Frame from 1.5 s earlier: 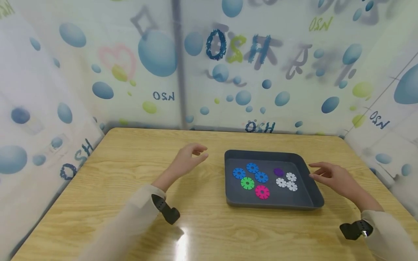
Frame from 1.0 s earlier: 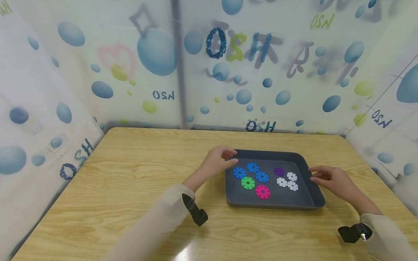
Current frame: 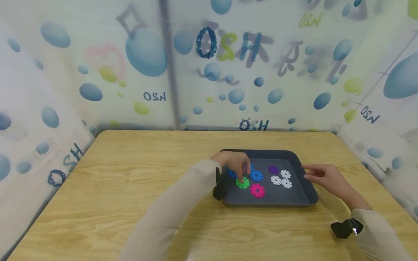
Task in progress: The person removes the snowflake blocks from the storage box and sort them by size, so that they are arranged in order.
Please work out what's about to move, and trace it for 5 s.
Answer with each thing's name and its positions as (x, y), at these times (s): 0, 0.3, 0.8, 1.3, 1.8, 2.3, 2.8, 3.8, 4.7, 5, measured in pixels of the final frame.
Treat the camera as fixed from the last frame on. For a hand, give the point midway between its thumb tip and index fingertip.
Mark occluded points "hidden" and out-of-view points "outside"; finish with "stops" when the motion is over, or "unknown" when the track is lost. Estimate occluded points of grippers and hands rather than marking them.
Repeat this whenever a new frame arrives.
green snowflake block: (242, 183) (243, 182) (243, 181) (242, 181) (236, 177) (220, 171) (202, 173) (201, 176) stops
left hand: (242, 179) (240, 182) (239, 181) (239, 178) (233, 172) (217, 165) (198, 168) (197, 172) (199, 168) (210, 163)

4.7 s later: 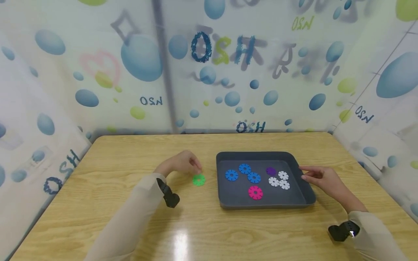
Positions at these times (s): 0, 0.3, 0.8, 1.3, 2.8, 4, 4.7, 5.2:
blue snowflake block: (231, 175) (231, 175) (231, 175) (231, 175) (232, 176) (226, 172) (195, 174) (182, 182)
left hand: (197, 171) (207, 166) (229, 167) (231, 170) (229, 176) (224, 169) (192, 171) (178, 178)

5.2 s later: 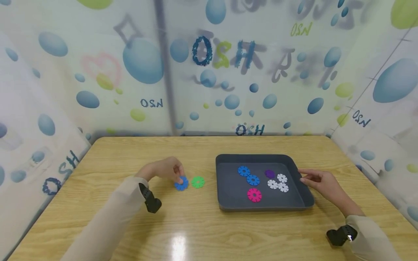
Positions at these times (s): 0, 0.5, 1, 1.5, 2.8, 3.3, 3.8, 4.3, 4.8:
left hand: (178, 180) (180, 180) (180, 180) (183, 178) (238, 182) (249, 191) stops

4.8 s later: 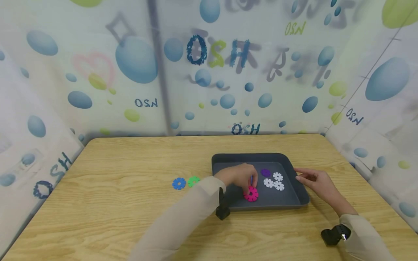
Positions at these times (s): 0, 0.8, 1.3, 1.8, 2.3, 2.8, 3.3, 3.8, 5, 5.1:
pink snowflake block: (251, 194) (241, 193) (225, 186) (190, 183) (162, 184) stops
left hand: (247, 191) (238, 189) (221, 182) (186, 180) (157, 180) (160, 180) (161, 181) (173, 173) (238, 173) (241, 174)

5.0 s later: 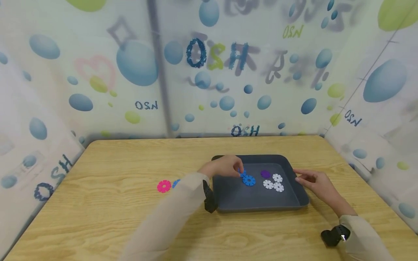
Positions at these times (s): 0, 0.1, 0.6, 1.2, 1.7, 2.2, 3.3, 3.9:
blue snowflake block: (249, 181) (249, 181) (250, 181) (250, 180) (250, 179) (249, 178) (227, 182) (201, 185)
left hand: (238, 174) (240, 175) (246, 179) (245, 180) (246, 179) (246, 176) (226, 178) (200, 182)

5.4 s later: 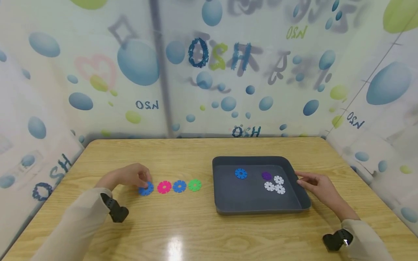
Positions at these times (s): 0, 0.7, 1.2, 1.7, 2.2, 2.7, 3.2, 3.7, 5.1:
left hand: (146, 185) (148, 183) (148, 183) (169, 176) (207, 172) (227, 170) (237, 171) stops

